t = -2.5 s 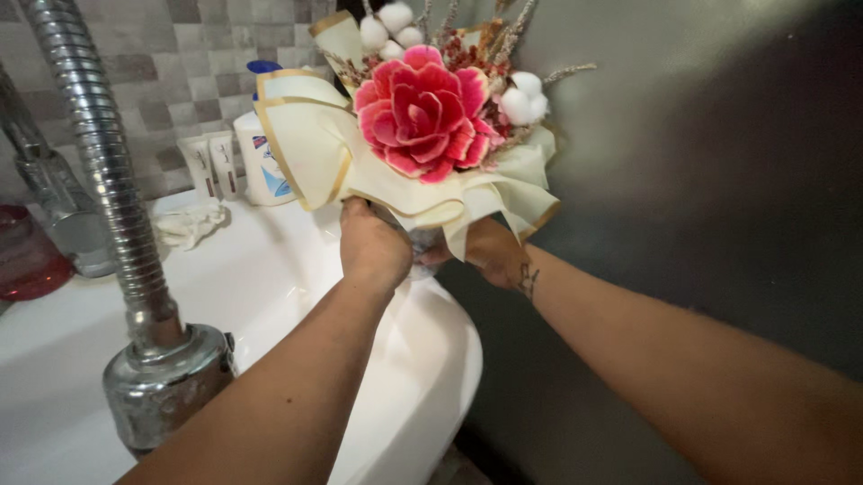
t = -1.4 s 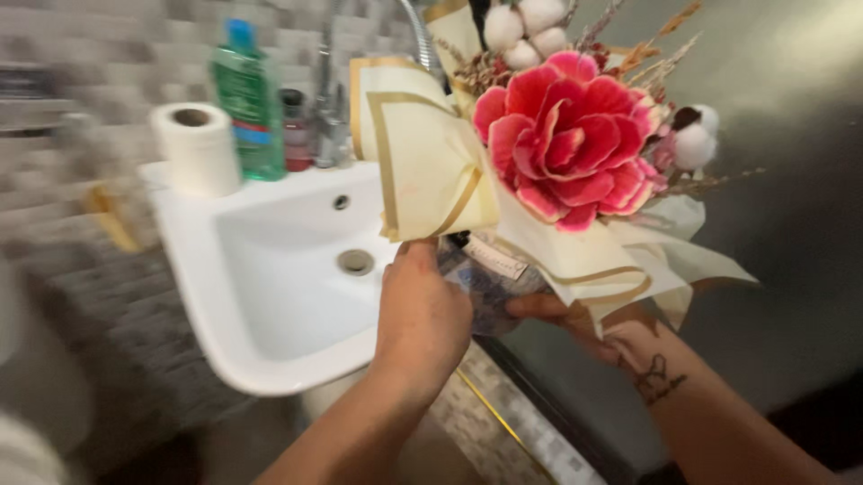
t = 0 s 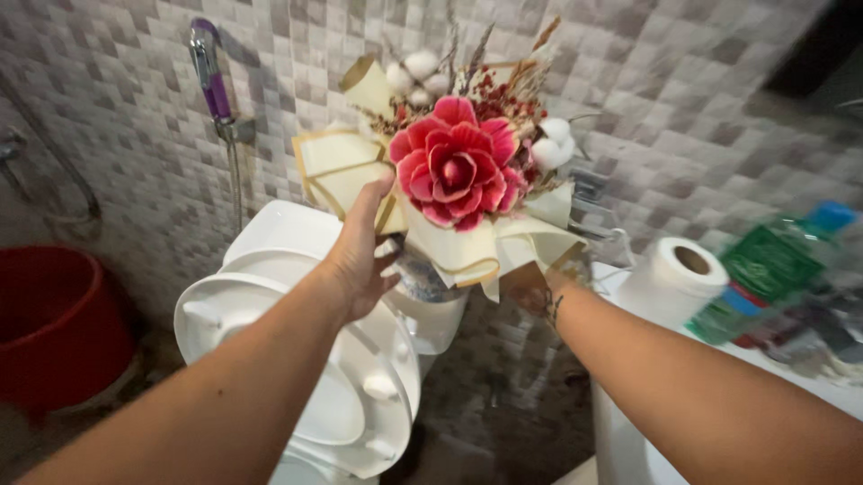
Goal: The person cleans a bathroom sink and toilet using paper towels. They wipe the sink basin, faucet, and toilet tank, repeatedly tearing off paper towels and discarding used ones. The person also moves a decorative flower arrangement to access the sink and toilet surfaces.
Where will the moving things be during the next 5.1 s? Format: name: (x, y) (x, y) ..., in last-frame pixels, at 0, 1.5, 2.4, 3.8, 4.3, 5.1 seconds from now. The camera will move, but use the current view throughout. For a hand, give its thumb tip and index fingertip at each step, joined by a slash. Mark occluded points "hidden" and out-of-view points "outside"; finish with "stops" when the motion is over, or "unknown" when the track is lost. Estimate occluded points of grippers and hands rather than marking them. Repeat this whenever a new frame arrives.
red flower arrangement with cream wrapping in a vase: (452, 182) (431, 210) (423, 185) stops
left hand: (384, 180)/(397, 197) (347, 211)/(378, 234) outside outside outside outside
right hand: (462, 265)/(449, 242) (451, 300)/(445, 293) (467, 388)/(474, 355) outside outside outside

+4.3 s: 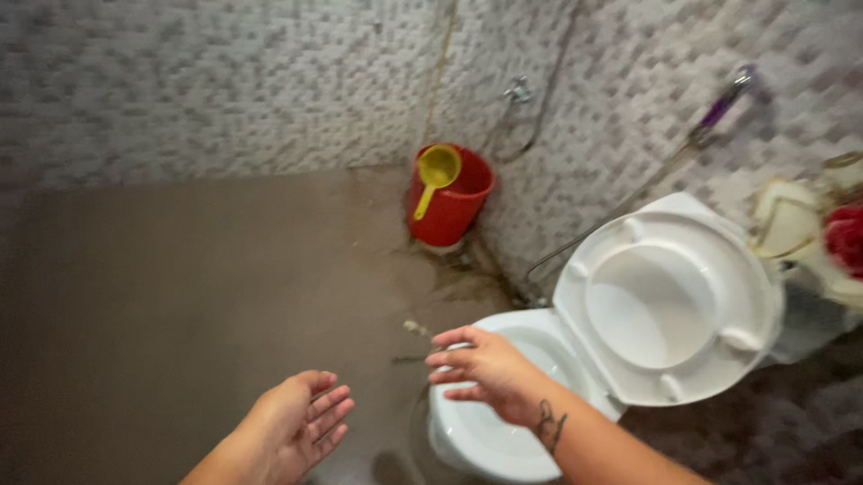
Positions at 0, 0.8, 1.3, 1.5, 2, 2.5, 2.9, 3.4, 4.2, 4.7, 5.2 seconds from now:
left hand: (321, 383)/(334, 386) (550, 417)/(556, 435) outside outside outside outside (617, 479)/(620, 484) (600, 376)/(597, 387) (369, 235)/(359, 177) (351, 205)/(340, 159) (386, 161)/(392, 117)
right hand: (442, 355)/(437, 346) (600, 455)/(602, 443) outside outside outside outside outside (709, 416)/(699, 407) (429, 254)/(452, 230) (408, 209)/(433, 201) (424, 166)/(441, 160)

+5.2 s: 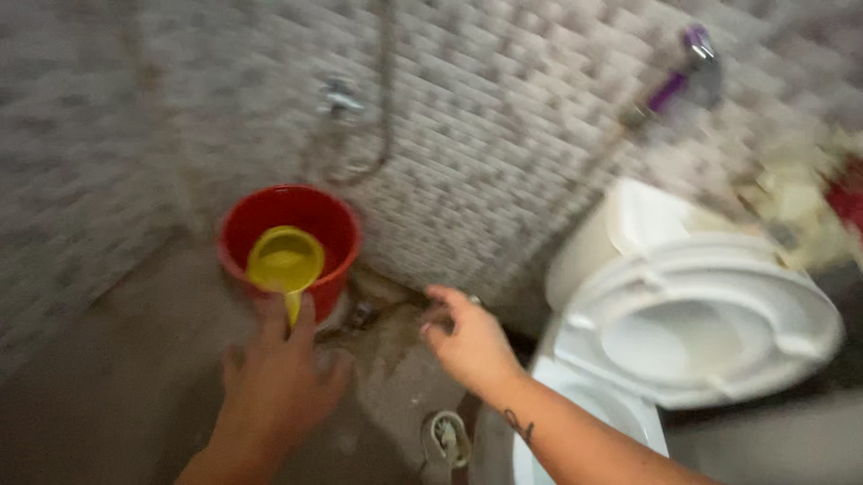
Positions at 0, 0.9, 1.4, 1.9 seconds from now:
left hand: (337, 361)/(292, 281) (361, 411)/(396, 329) (336, 400)/(360, 317) (298, 387)/(346, 341)
right hand: (426, 331)/(432, 290) outside/(445, 472) outside/(445, 476) outside/(431, 452)

